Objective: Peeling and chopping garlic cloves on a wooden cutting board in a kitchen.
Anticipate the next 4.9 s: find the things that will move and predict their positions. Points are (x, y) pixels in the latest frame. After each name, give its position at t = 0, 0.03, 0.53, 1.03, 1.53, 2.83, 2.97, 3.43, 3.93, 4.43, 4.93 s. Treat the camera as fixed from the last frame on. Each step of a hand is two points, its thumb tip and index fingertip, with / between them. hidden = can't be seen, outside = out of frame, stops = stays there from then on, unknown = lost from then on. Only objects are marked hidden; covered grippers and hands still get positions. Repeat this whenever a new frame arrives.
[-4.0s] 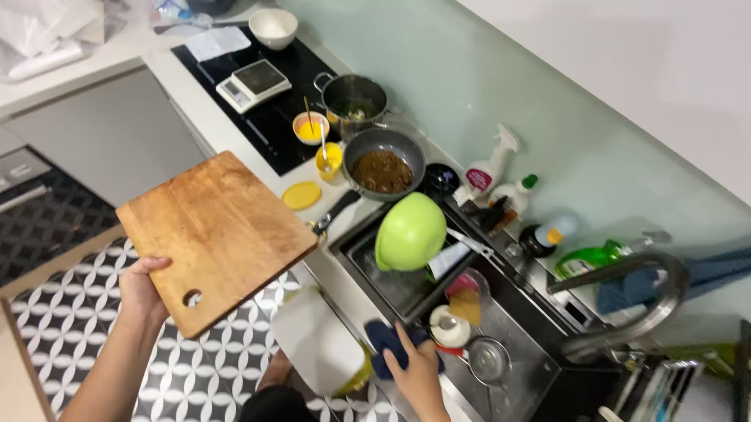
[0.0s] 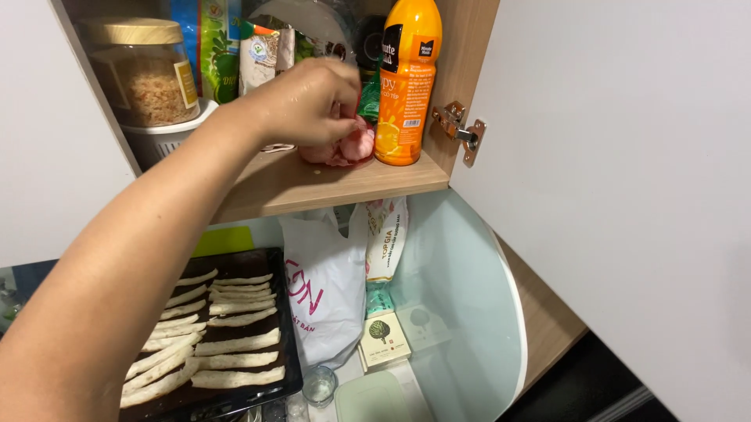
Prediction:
red mesh bag of garlic: (343, 147) (342, 147) (318, 147) (317, 145) (316, 145) hidden hidden hidden hidden hidden hidden
garlic bulb: hidden hidden hidden hidden (314, 105) outside outside outside outside outside (247, 421)
left hand: (347, 126)/(339, 121) (349, 127)/(339, 123) (320, 137)/(327, 114) (316, 118)/(319, 120) (307, 114)/(322, 102) outside outside outside outside outside/(252, 411) outside/(250, 393)
right hand: (484, 414)/(498, 393) (484, 414)/(498, 393) (341, 157)/(350, 126) (356, 162)/(351, 144) (358, 165)/(352, 146) outside outside outside outside outside outside

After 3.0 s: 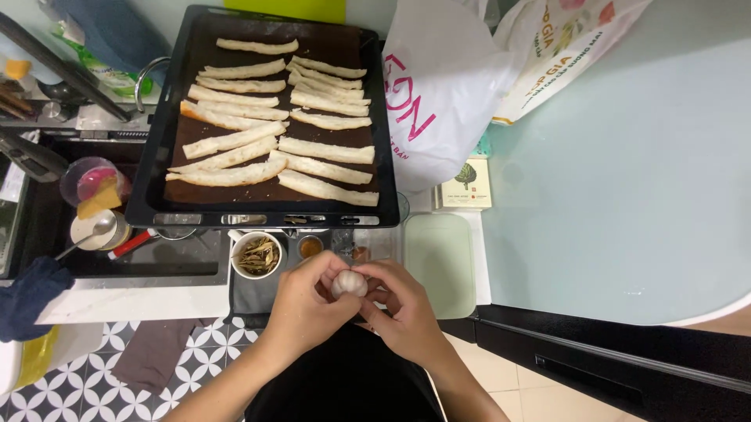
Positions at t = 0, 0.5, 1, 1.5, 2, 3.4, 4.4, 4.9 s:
garlic bulb: (349, 284) (360, 285) (377, 276) (356, 258) (364, 254) (386, 251) outside hidden
left hand: (358, 292)/(352, 281) (364, 306)/(364, 272) (376, 303)/(379, 262) (345, 263)/(364, 240) (363, 272)/(369, 226) (389, 261)/(389, 236) unknown
right hand: (357, 302)/(355, 268) (369, 296)/(365, 274) (378, 290)/(371, 269) (385, 268)/(370, 252) (371, 275)/(372, 256) (390, 267)/(374, 257) unknown

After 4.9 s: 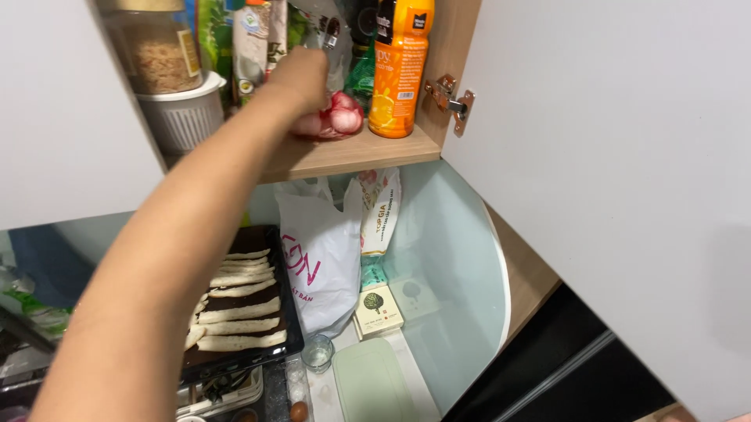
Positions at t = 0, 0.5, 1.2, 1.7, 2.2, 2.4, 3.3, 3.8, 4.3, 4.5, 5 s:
red mesh bag of garlic: (332, 117) (302, 118) hidden hidden hidden hidden hidden hidden hidden hidden hidden
white cabinet door: (616, 164) (389, 130) hidden hidden hidden hidden hidden hidden hidden hidden hidden
bunch of garlic cloves: hidden (422, 306) outside outside outside outside outside outside outside outside outside
left hand: (321, 107)/(313, 86) (206, 244)/(218, 267) outside outside outside outside outside outside outside outside outside

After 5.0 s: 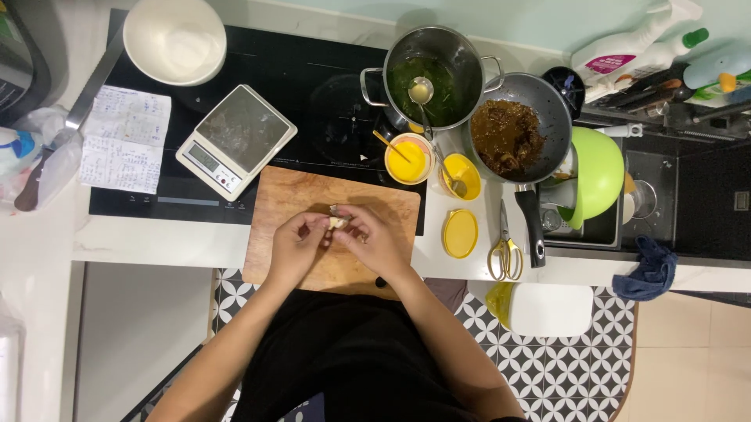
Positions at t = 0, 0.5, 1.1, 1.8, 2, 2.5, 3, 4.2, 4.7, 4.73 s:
garlic clove: (334, 222) (337, 229) (338, 232) (338, 232) (338, 229) (349, 226) (353, 236) (348, 232) hidden hidden
left hand: (325, 223)/(328, 220) (333, 233)/(333, 223) (335, 239)/(336, 231) (331, 236)/(333, 232) (332, 236)/(332, 232) (342, 235)/(337, 230) (331, 229)/(327, 224) (352, 242)/(351, 222) (335, 238)/(332, 229) (342, 238)/(339, 229)
right hand: (338, 236)/(338, 213) (342, 232)/(341, 230) (343, 232)/(347, 230) (337, 244)/(339, 232) (341, 240)/(340, 229) (348, 234)/(349, 221) (354, 243)/(354, 230) (362, 233)/(357, 224) (358, 236)/(354, 213) (356, 236)/(354, 213)

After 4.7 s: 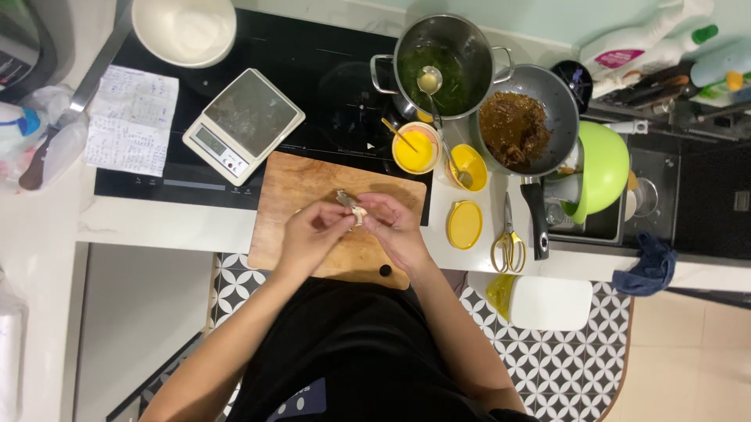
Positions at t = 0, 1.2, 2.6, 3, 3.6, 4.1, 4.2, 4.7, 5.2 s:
bunch of garlic cloves: (358, 215) (374, 231) (348, 225) (348, 225) (348, 225) (348, 225) (348, 225) hidden hidden
garlic clove: hidden hidden (373, 226) (356, 216) (357, 214) (358, 211) (361, 212) (362, 218) (373, 211)
left hand: (351, 221)/(347, 213) (356, 219)/(358, 220) (251, 208)/(240, 210) (253, 210)/(243, 214) (253, 210)/(244, 214) (316, 219)/(318, 209) (340, 222)/(341, 212) (360, 222)/(359, 219) (353, 215)/(350, 215)
right hand: (364, 220)/(362, 198) (361, 225)/(360, 215) (381, 217)/(379, 218) (364, 213)/(370, 209) (353, 216)/(358, 214) (357, 215)/(349, 203) (358, 216)/(351, 194) (367, 223)/(362, 211) (371, 214)/(373, 204)

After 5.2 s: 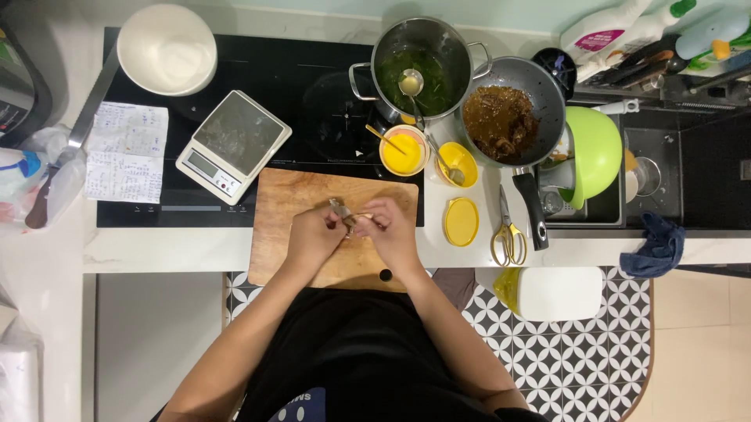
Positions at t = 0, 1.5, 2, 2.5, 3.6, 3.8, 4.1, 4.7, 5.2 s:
garlic clove: (363, 217) (355, 230) (361, 226) (355, 224) (354, 225) (345, 220) (352, 217) (351, 228) (359, 223)
left hand: (343, 223)/(341, 223) (349, 237)/(339, 232) (345, 235)/(346, 228) (349, 231)/(350, 225) (348, 225)/(351, 226) (346, 226)/(339, 225) (334, 218)/(335, 216) (343, 232)/(341, 231) (330, 223)/(333, 213)
right hand: (361, 219)/(362, 210) (357, 239)/(352, 230) (368, 225)/(359, 219) (362, 223)/(363, 217) (359, 221)/(353, 214) (354, 223)/(349, 214) (358, 215)/(354, 206) (361, 222)/(355, 216) (358, 233)/(360, 219)

